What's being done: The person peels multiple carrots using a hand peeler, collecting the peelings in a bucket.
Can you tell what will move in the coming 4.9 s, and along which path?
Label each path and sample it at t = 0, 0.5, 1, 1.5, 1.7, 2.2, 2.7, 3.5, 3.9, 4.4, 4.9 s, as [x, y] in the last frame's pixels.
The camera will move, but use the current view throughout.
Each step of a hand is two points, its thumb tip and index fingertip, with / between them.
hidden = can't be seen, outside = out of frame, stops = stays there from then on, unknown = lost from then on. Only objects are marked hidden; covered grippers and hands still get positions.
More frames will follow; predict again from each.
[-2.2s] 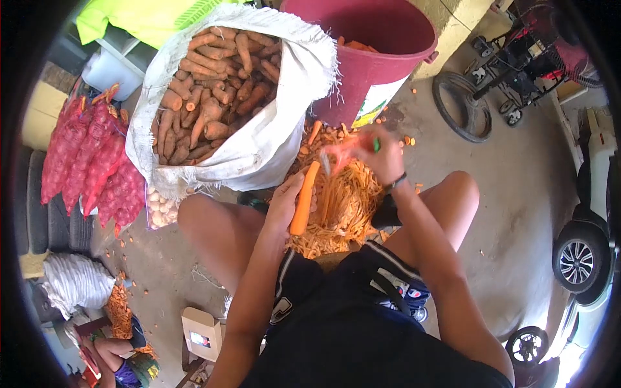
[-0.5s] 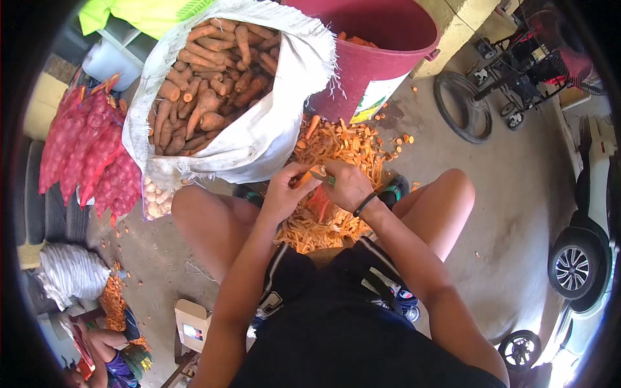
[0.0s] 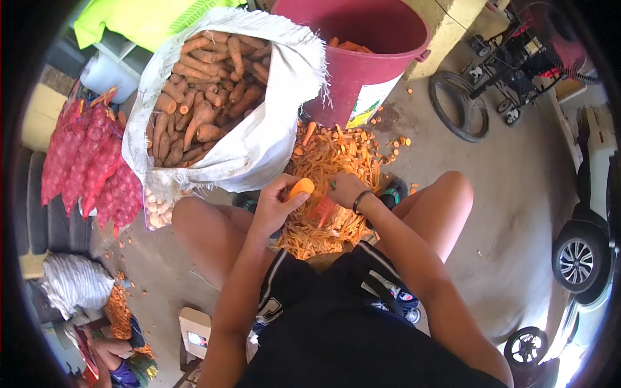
orange-red hand peeler: [325, 209] [375, 184] [361, 193] [342, 184] [335, 184] [324, 199] [306, 199] [329, 152] [327, 152] [308, 196] [305, 203]
green-handled knife: [331, 184] [383, 156] [359, 165] [344, 156] [334, 151] [321, 170] [321, 176] [361, 136] [361, 136] [331, 175] [327, 181]
carrot: [300, 189] [292, 171] hidden hidden hidden hidden hidden hidden hidden hidden hidden
carrot: [235, 55] [235, 55] [236, 51] [205, 74] [253, 148] [299, 179] [297, 182] [293, 195] stops
left hand: [308, 196]/[305, 186] [308, 152]/[309, 159] [243, 63]/[231, 69] [193, 79]/[201, 78] [252, 136]/[258, 130] [303, 179]/[303, 173] [294, 172]/[300, 161] [292, 178]/[300, 169] [291, 178]/[299, 169] [290, 173]/[300, 166] [293, 173]/[302, 168]
right hand: [329, 191]/[335, 185] [382, 171]/[382, 161] [365, 178]/[368, 170] [344, 169]/[348, 161] [338, 160]/[335, 149] [322, 179]/[326, 170] [314, 193]/[316, 167] [340, 149]/[350, 130] [339, 147]/[350, 131] [312, 191]/[318, 167] [311, 197]/[314, 172]

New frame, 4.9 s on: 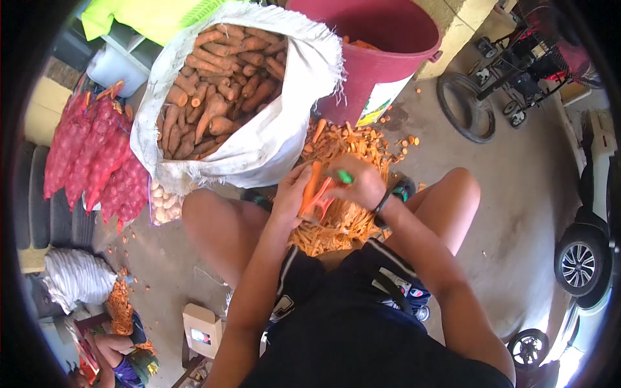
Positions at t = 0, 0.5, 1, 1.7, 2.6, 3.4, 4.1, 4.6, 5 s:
orange-red hand peeler: [321, 198] [324, 188] [333, 166] [323, 194] [346, 163] [327, 201] [339, 220] [335, 213] [342, 211]
green-handled knife: [343, 177] [347, 169] [360, 151] [347, 176] [359, 143] [332, 181] [331, 199] [325, 195] [332, 189]
carrot: [310, 188] [309, 194] [310, 199] [307, 192] [313, 198] [319, 178] [342, 57] hidden hidden
left hand: [308, 168]/[317, 163] [306, 170]/[315, 166] [310, 173]/[318, 171] [305, 167]/[315, 163] [318, 181]/[318, 166] [327, 183]/[326, 178] [336, 51]/[347, 61] [270, 37]/[270, 45] [248, 54]/[245, 59]
right hand: [327, 192]/[330, 167] [330, 183]/[337, 162] [341, 162]/[351, 143] [327, 191]/[332, 167] [355, 152]/[362, 139] [332, 188]/[333, 178] [337, 210]/[345, 204] [328, 203]/[335, 195] [337, 199]/[342, 190]

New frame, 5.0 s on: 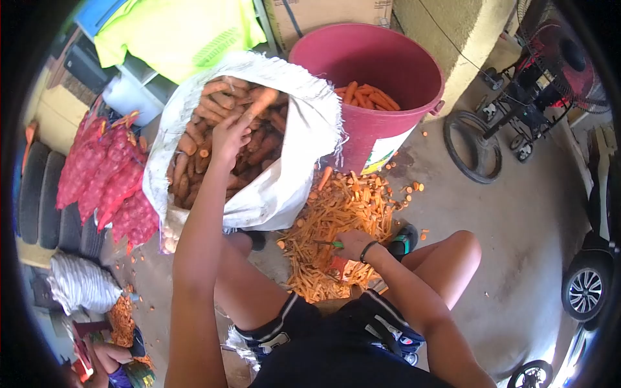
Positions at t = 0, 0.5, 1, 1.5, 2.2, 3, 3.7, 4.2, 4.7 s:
orange-red hand peeler: [339, 265] [323, 253] [321, 262] [345, 264] [326, 228] [317, 248] [311, 265] [312, 263] [319, 242]
green-handled knife: [331, 243] [336, 228] [326, 240] [336, 239] [354, 215] [342, 230] [330, 253] [333, 247] [347, 230]
carrot: [258, 106] [292, 223] [305, 245] [313, 240] [302, 258] [301, 258] [302, 253] [300, 255] [301, 260]
left hand: [250, 116]/[248, 119] [298, 226]/[299, 225] [316, 247]/[308, 245] [316, 241]/[313, 237] [303, 237]/[312, 229] [300, 239]/[309, 233] [302, 232]/[310, 225] [300, 234]/[309, 227] [303, 238]/[310, 231]
right hand: [334, 254]/[341, 244] [330, 239]/[335, 230] [324, 244]/[329, 239] [340, 250]/[347, 243] [336, 221]/[345, 205] [326, 240]/[333, 223] [321, 254]/[326, 236] [318, 258]/[324, 239] [328, 238]/[336, 221]

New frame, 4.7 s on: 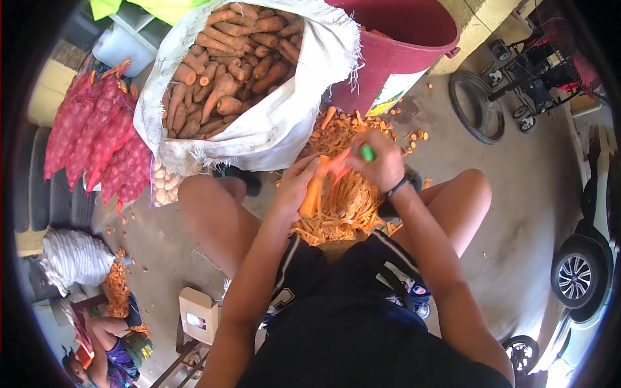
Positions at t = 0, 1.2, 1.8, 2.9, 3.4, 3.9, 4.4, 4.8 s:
orange-red hand peeler: [336, 166] [332, 190] [358, 162] [375, 213] [358, 202] [355, 200] [352, 191] [341, 182]
green-handled knife: [367, 152] [354, 173] [368, 140] [371, 185] [346, 180] [344, 176] [341, 167] [350, 157]
carrot: [313, 187] [316, 187] [322, 181] [324, 188] outside hidden hidden hidden
carrot: hidden hidden hidden hidden hidden [231, 10] [255, 65] [311, 157]
left hand: [317, 162]/[323, 156] [316, 158]/[323, 158] [315, 171]/[315, 144] [332, 192]/[332, 190] [311, 31]/[305, 39] [241, 6]/[231, 10] [239, 63]/[253, 60] [319, 158]/[314, 151]
right hand: [345, 161]/[355, 142] [335, 185]/[345, 160] [363, 151]/[371, 140] [372, 197]/[379, 189] [354, 189]/[355, 183] [352, 185]/[354, 179] [349, 174]/[350, 167] [348, 164]/[353, 158]

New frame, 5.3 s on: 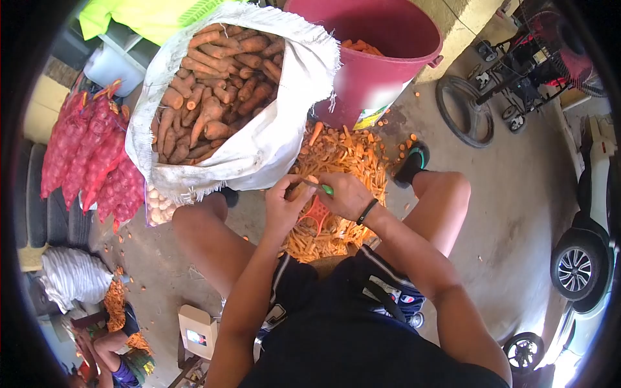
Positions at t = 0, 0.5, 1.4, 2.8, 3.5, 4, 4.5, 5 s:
orange-red hand peeler: [314, 215] [322, 198] [311, 204] [331, 162] [328, 174] [330, 172] [316, 205] [332, 166]
green-handled knife: [320, 187] [341, 174] [332, 184] [357, 144] [353, 159] [357, 158] [335, 188] [362, 150]
carrot: [302, 187] [294, 190] [301, 195] [305, 203] [305, 207] [303, 203] [303, 201] [306, 206]
left hand: [310, 187]/[306, 181] [289, 175]/[294, 169] [296, 178]/[304, 174] [299, 184]/[309, 182] [301, 188]/[311, 188] [298, 183]/[308, 181] [299, 182]/[308, 181] [302, 187]/[312, 187]
right hand: [320, 191]/[324, 186] [327, 194]/[334, 171] [323, 193]/[329, 171] [340, 160]/[353, 140] [334, 173]/[345, 153] [334, 172]/[345, 153] [324, 192]/[331, 170] [339, 165]/[351, 145]

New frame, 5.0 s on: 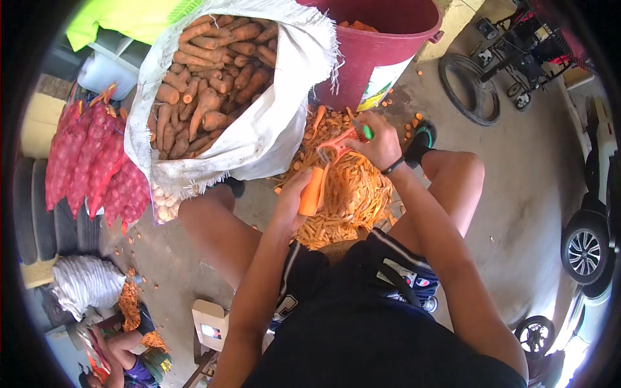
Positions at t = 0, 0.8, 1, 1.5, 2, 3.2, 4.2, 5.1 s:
orange-red hand peeler: [336, 147] [346, 140] [348, 157] [321, 200] [341, 199] [343, 214] [342, 212] [342, 194]
green-handled knife: [366, 130] [373, 124] [359, 136] [329, 177] [341, 175] [332, 195] [332, 192] [346, 175]
carrot: [311, 191] [318, 195] [312, 190] [311, 178] [324, 188] hidden hidden hidden
carrot: hidden hidden hidden hidden hidden [145, 107] [137, 115] [322, 184]
left hand: [307, 172]/[316, 171] [327, 180]/[330, 172] [306, 178]/[309, 162] [322, 182]/[316, 172] [329, 192]/[325, 182] [145, 99]/[148, 83] [126, 147]/[129, 129] [329, 187]/[320, 178]
right hand: [344, 146]/[355, 125] [355, 134]/[369, 120] [356, 148]/[361, 136] [328, 184]/[330, 175] [340, 182]/[346, 180] [341, 203]/[341, 195] [341, 201]/[339, 194] [344, 178]/[348, 171]

